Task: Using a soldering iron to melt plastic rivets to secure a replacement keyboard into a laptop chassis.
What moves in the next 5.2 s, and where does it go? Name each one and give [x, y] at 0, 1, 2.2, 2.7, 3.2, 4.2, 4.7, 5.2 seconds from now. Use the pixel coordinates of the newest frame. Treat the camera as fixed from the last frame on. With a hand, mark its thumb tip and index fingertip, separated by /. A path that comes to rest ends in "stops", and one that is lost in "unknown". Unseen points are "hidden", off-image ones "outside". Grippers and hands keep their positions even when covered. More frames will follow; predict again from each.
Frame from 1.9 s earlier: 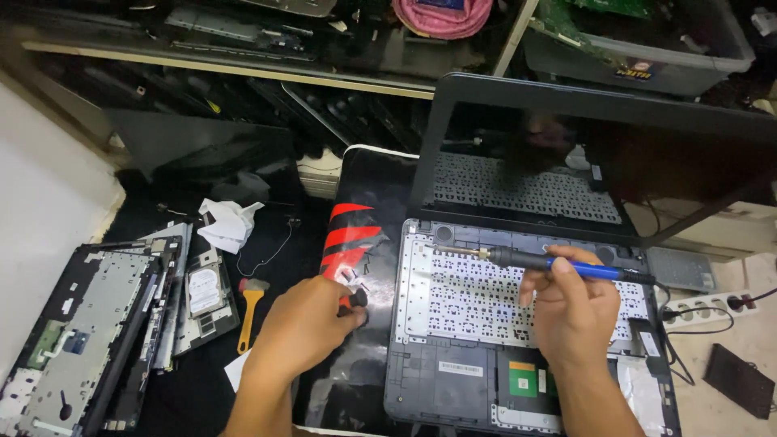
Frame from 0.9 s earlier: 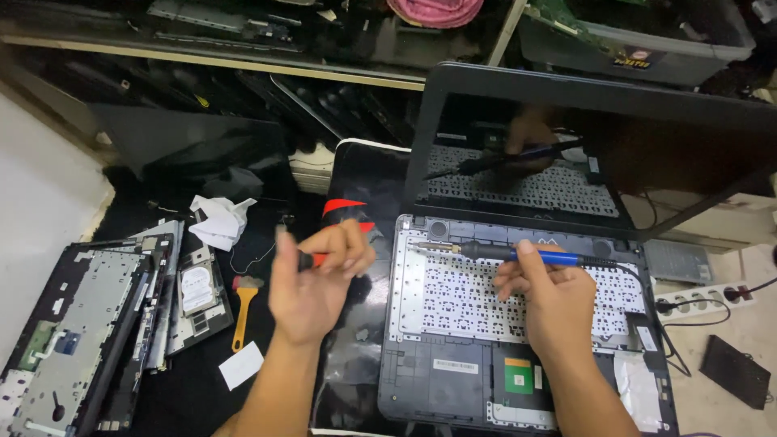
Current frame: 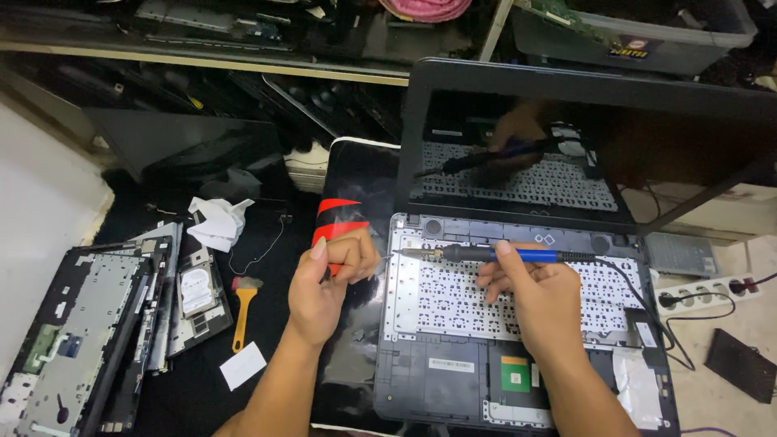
right hand: [500, 245]/[484, 263] [500, 254]/[493, 265] [501, 254]/[489, 277] [497, 255]/[487, 274] [498, 256]/[489, 272] [498, 256]/[488, 277] [497, 255]/[488, 274] [500, 256]/[489, 286]

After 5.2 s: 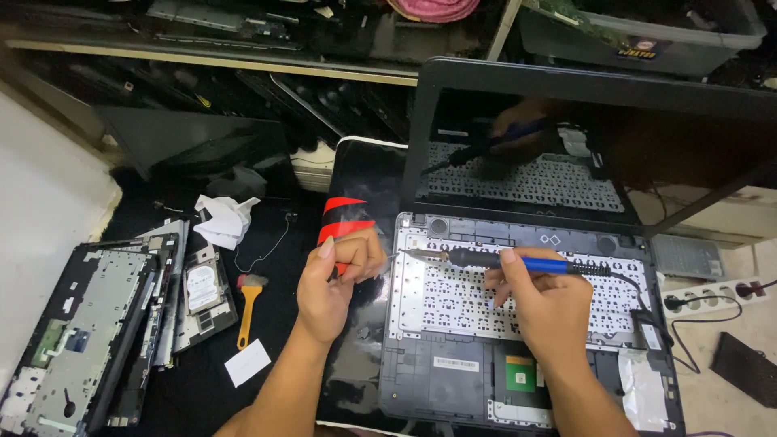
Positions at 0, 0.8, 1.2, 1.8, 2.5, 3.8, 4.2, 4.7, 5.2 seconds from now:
blue and black soldering iron: [503, 261] [501, 260] [505, 261] [519, 257] [511, 258] [535, 257] [540, 256] [555, 258] [544, 274]
red screwdriver with black cap: [341, 268] [341, 269] [340, 267] [340, 268] [341, 270] [341, 315] [350, 314] [317, 298] [331, 284]
small black plastic piece: hidden hidden hidden hidden hidden hidden hidden [375, 299] [396, 276]
left hand: [335, 242]/[341, 284] [335, 244]/[341, 284] [333, 243]/[339, 284] [334, 243]/[340, 285] [335, 246]/[343, 287] [359, 334]/[353, 307] [361, 337]/[350, 321] [374, 306]/[366, 309] [393, 286]/[389, 273]
right hand: [506, 255]/[494, 284] [504, 255]/[495, 272] [508, 254]/[496, 301] [522, 250]/[514, 260] [516, 251]/[510, 263] [542, 245]/[534, 255] [545, 244]/[536, 254] [565, 249]/[548, 264] [557, 271]/[543, 269]

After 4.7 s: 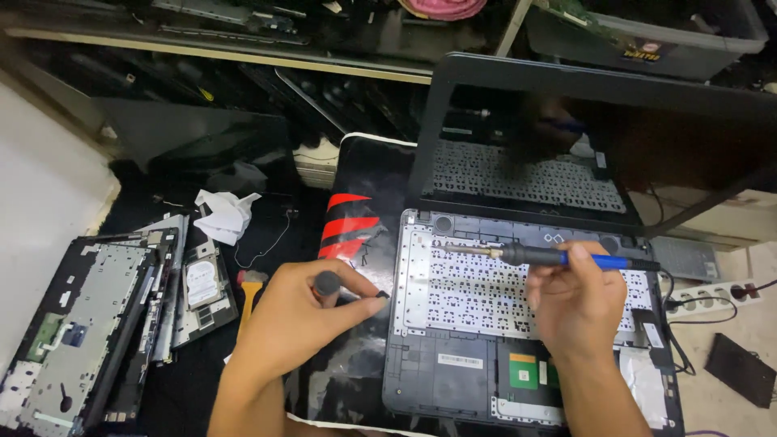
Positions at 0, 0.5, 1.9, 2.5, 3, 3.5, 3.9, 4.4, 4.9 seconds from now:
blue and black soldering iron: [561, 257] [552, 273] [546, 271] [546, 270] [546, 269] [548, 268] [548, 269] [551, 265] [534, 257]
red screwdriver with black cap: [324, 295] [339, 281] [344, 278] [346, 280] [346, 280] [348, 280] [349, 281] [347, 284] [330, 287]
small black plastic piece: [382, 296] [404, 274] [407, 274] [409, 277] [410, 277] [412, 277] [413, 279] [413, 285] [374, 300]
left hand: [381, 303]/[373, 306] [401, 283]/[397, 270] [400, 284]/[400, 272] [400, 285]/[404, 273] [402, 285]/[406, 273] [405, 288]/[406, 274] [406, 288]/[407, 274] [405, 292]/[405, 281] [372, 300]/[374, 300]
right hand: [571, 249]/[554, 264] [564, 270]/[550, 268] [556, 266]/[545, 264] [558, 265]/[545, 263] [559, 264]/[548, 264] [561, 264]/[547, 263] [560, 264]/[547, 263] [564, 264]/[549, 260] [540, 250]/[532, 250]

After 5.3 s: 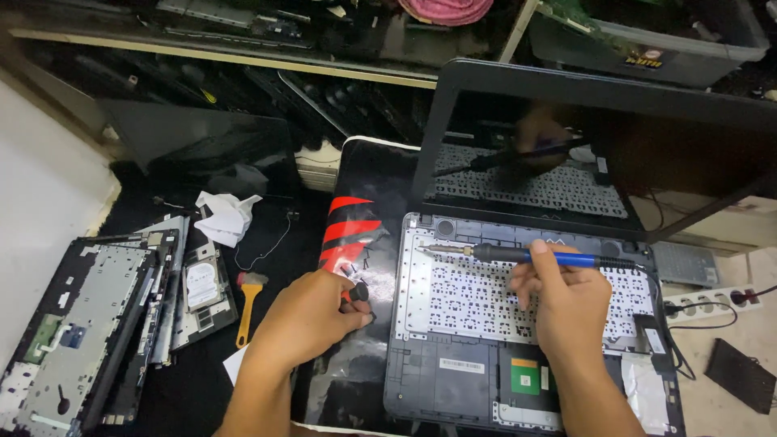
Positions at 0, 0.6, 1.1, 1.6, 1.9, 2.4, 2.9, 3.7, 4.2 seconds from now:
blue and black soldering iron: [529, 256] [520, 253] [522, 255] [520, 262] stops
red screwdriver with black cap: [346, 296] [321, 258] [355, 257] [369, 263] [371, 263] stops
left hand: [363, 320]/[352, 326] [298, 238]/[328, 277] [339, 233]/[358, 276] [358, 239]/[371, 280] [359, 238]/[372, 279] stops
right hand: [536, 245]/[525, 253] [526, 241]/[509, 258] [528, 241]/[513, 261] [528, 253]/[519, 266] [526, 253]/[515, 266] [524, 255]/[513, 281] [524, 256]/[516, 269] [522, 258]/[513, 279] [522, 257]/[513, 269]

